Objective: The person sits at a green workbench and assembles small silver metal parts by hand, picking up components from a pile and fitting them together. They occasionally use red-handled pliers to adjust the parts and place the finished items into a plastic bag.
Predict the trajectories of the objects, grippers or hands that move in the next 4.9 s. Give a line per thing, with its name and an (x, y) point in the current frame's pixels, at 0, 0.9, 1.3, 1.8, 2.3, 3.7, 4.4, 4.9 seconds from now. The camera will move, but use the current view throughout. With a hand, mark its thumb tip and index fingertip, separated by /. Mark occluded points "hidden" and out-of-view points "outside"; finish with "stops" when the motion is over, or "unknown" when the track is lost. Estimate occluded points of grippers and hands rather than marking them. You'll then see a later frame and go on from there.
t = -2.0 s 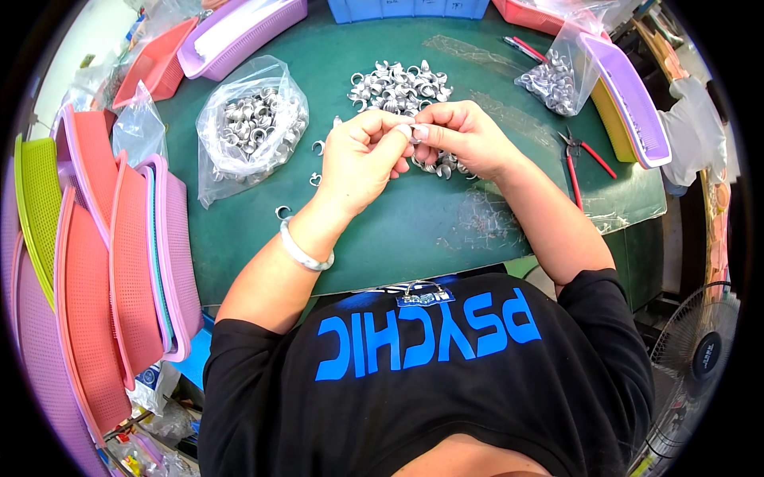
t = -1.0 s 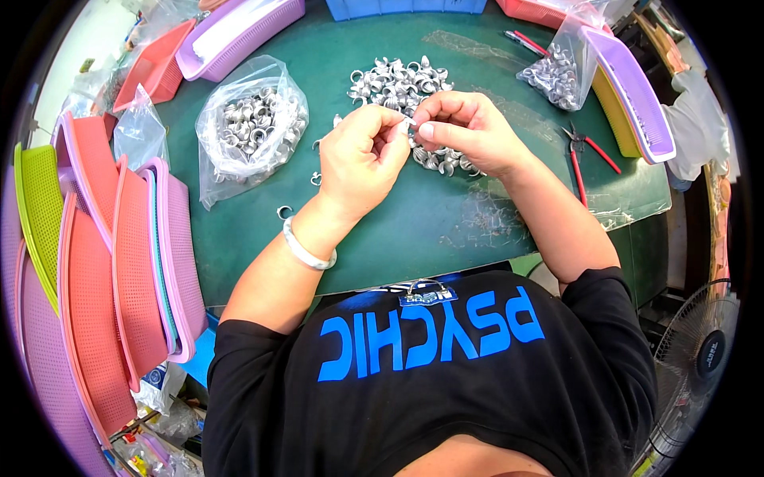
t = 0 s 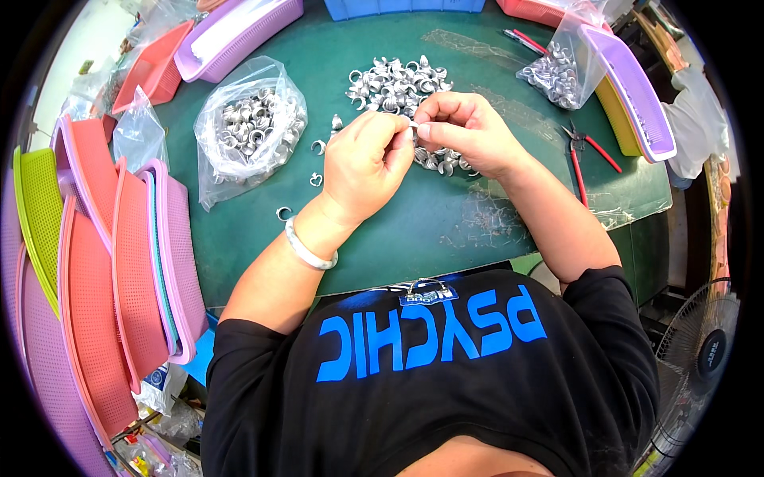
ribbed silver metal ring: hidden hidden hidden hidden hidden hidden (417, 106) (401, 107)
left hand: (405, 135)/(404, 132) (401, 126)/(402, 116) (401, 127)/(405, 109) (404, 122)/(411, 109) (402, 124)/(409, 113) (403, 126)/(408, 118) (407, 128)/(414, 118) (404, 120)/(411, 124)
right hand: (422, 130)/(417, 128) (422, 132)/(415, 125) (423, 129)/(415, 122) (425, 119)/(414, 118) (420, 129)/(414, 124) (489, 147)/(479, 136) (431, 110)/(416, 82) (414, 113)/(398, 87)

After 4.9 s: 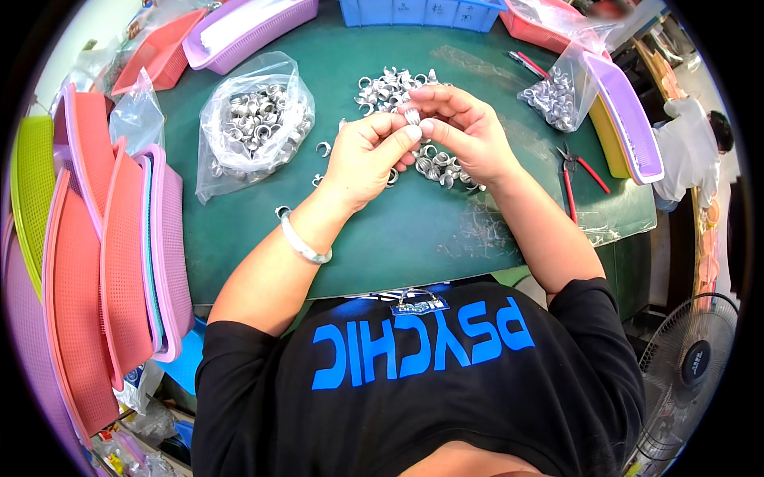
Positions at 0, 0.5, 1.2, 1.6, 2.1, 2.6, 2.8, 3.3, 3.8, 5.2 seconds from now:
ribbed silver metal ring: (412, 117) (412, 121) (421, 124) (420, 125) (419, 125) (419, 126) (420, 127) (409, 128) (432, 170) hidden
silver metal ring: hidden hidden hidden hidden hidden hidden hidden hidden (449, 104) (414, 128)
left hand: (414, 129)/(420, 134) (412, 129)/(420, 136) (418, 138)/(419, 140) (419, 141)/(422, 134) (420, 137)/(421, 128) (420, 142)/(422, 117) (419, 144)/(423, 117) (410, 129)/(414, 117) (425, 175)/(441, 167) (411, 127)/(414, 135)
right hand: (424, 124)/(411, 97) (428, 129)/(412, 109) (429, 130)/(423, 112) (428, 134)/(421, 107) (428, 140)/(422, 99) (431, 139)/(425, 96) (430, 137)/(424, 96) (437, 123)/(429, 93) (460, 121)/(455, 112) (426, 138)/(424, 128)

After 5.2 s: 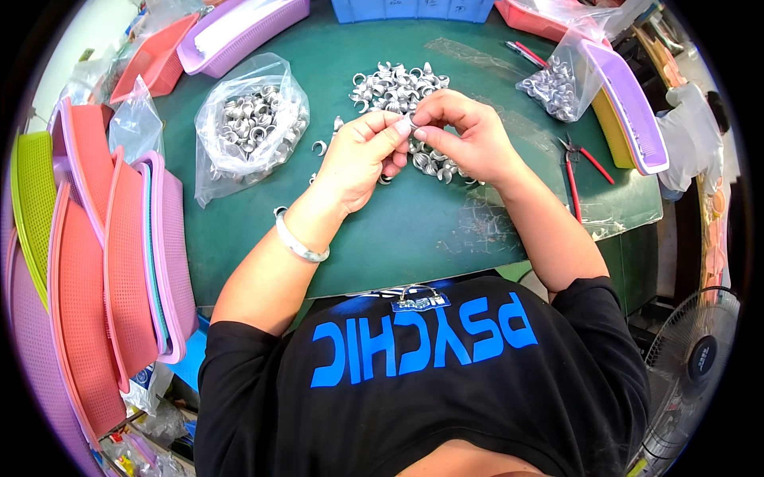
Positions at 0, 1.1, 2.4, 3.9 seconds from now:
ribbed silver metal ring: hidden (403, 140) (357, 109) (432, 209)
silver metal ring: (408, 123) (423, 117) (587, 36) hidden
left hand: (405, 123)/(408, 130) (401, 134)/(419, 110) (358, 107)/(374, 91) (431, 207)/(427, 172)
right hand: (420, 133)/(419, 123) (427, 133)/(425, 110) (591, 40)/(592, 30) (452, 221)/(444, 212)

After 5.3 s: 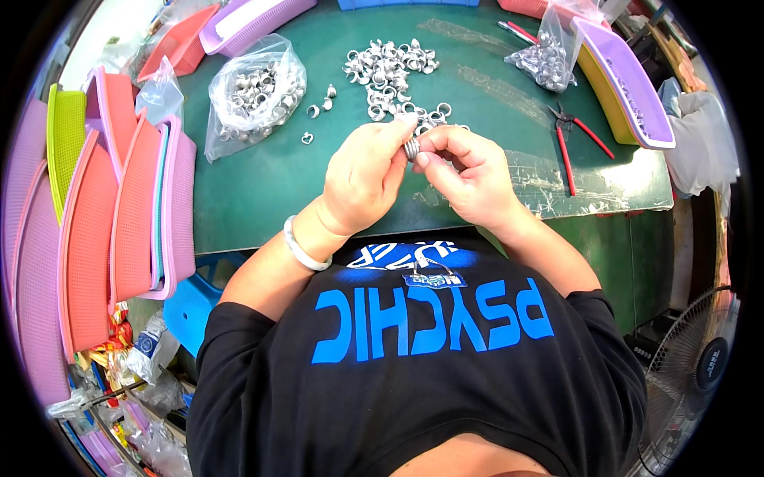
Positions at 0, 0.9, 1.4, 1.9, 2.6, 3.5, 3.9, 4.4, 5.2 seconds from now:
red-handled pliers: (566, 124) (566, 124) (571, 149) (484, 188) (460, 191) (459, 177) (453, 182) (453, 182) (465, 152)
ribbed silver metal ring: (412, 148) (420, 139) (396, 161) (406, 191) (408, 195) (396, 185) (399, 188) (403, 194) (393, 187)
left hand: (398, 142)/(409, 113) (418, 141)/(429, 128) (394, 163)/(398, 158) (404, 198)/(403, 194) (406, 203)/(404, 197) (396, 193)/(397, 190) (399, 195)/(398, 192) (400, 201)/(400, 194) (393, 193)/(394, 190)
right hand: (422, 160)/(421, 156) (530, 127)/(541, 102) (571, 147)/(573, 121) (502, 195)/(480, 163) (469, 202)/(451, 180) (469, 184)/(453, 167) (464, 189)/(448, 175) (460, 187)/(446, 175) (474, 159)/(459, 147)

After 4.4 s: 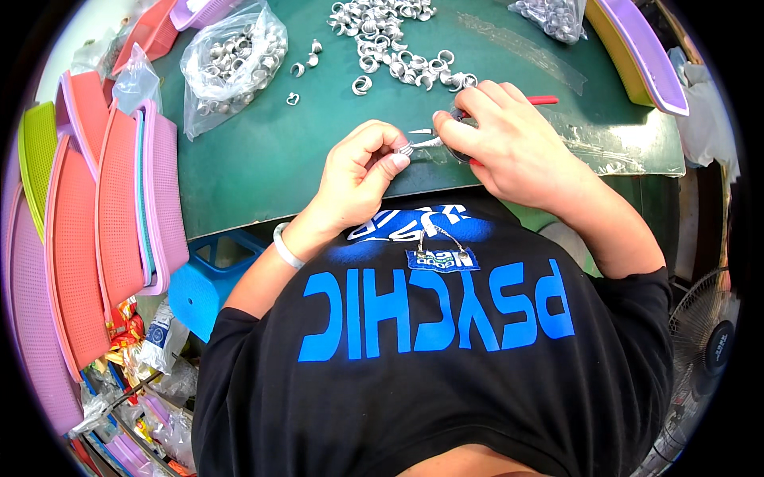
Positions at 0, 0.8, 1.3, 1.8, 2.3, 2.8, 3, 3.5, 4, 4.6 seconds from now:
red-handled pliers: (463, 136) (476, 101) (454, 130) (454, 126) (549, 81) (563, 67) stops
ribbed silver metal ring: (405, 151) (393, 144) (393, 144) (398, 151) (389, 140) (412, 77) (430, 68) (434, 44) outside hidden
left hand: (402, 159)/(402, 152) (394, 151)/(395, 147) (395, 155)/(395, 148) (400, 157)/(398, 154) (390, 148)/(390, 142) (415, 89)/(412, 58) (422, 84)/(429, 26) (432, 62)/outside (411, 59)/(407, 24) (380, 29)/(383, 24)
right hand: (471, 141)/(454, 128) (485, 110)/(468, 96) (468, 136)/(450, 127) (465, 131)/(448, 123) (536, 84)/(539, 58) (472, 88)/(457, 59) (450, 78)/(438, 57) (450, 57)/(439, 41) outside outside

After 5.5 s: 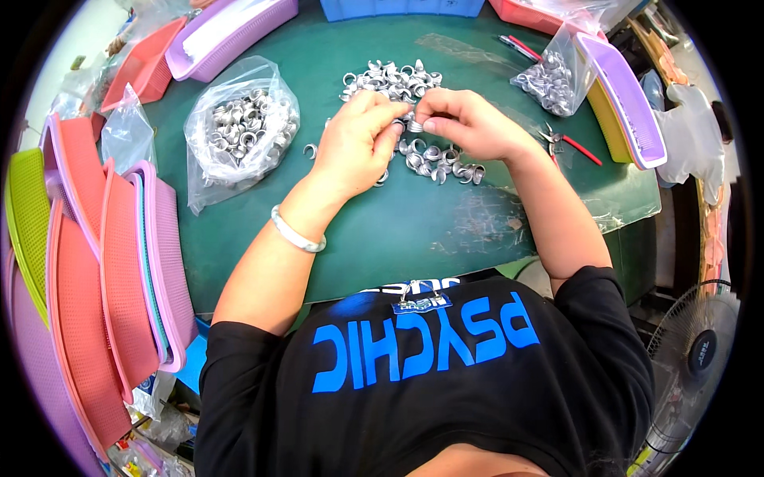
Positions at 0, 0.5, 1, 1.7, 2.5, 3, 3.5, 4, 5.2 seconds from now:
silver metal ring: (414, 125) (420, 124) (414, 122) (464, 65) (412, 112) (412, 113) (584, 25) hidden hidden
left hand: (395, 126)/(405, 111) (413, 134)/(415, 133) (400, 122)/(410, 124) (396, 123)/(405, 129) (407, 120)/(410, 124) (404, 119)/(408, 123) (401, 123)/(403, 128) (401, 120)/(405, 125) (422, 142)/(424, 145)
right hand: (426, 128)/(424, 125) (430, 116)/(422, 119) (426, 117)/(414, 115) (475, 65)/(464, 56) (426, 113)/(417, 105) (426, 116)/(420, 106) (590, 28)/(590, 25) (489, 111)/(478, 95) (453, 139)/(446, 118)

